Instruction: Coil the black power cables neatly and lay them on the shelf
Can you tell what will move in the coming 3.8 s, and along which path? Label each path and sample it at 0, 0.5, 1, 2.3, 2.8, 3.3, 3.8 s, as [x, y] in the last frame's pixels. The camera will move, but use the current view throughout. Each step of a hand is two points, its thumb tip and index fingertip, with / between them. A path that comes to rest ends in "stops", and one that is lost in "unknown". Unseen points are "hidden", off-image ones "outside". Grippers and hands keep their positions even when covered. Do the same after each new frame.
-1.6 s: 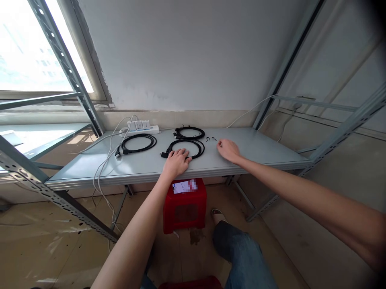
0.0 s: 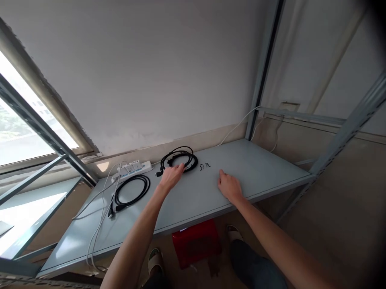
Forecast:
coiled black power cable: [131, 190] [131, 190] [146, 200] [162, 205] [170, 197] stops
left hand: [184, 169]/[181, 170] [174, 176]/[172, 165] [163, 202]/[163, 199] [171, 222]/[179, 214] [176, 216]/[179, 199] [178, 212]/[181, 196] [178, 212]/[179, 195]
right hand: [221, 179]/[220, 177] [221, 180]/[220, 176] [222, 180]/[220, 177] [221, 180]/[220, 177] [218, 177]/[218, 172] [210, 167]/[210, 168] [211, 171]/[206, 170]

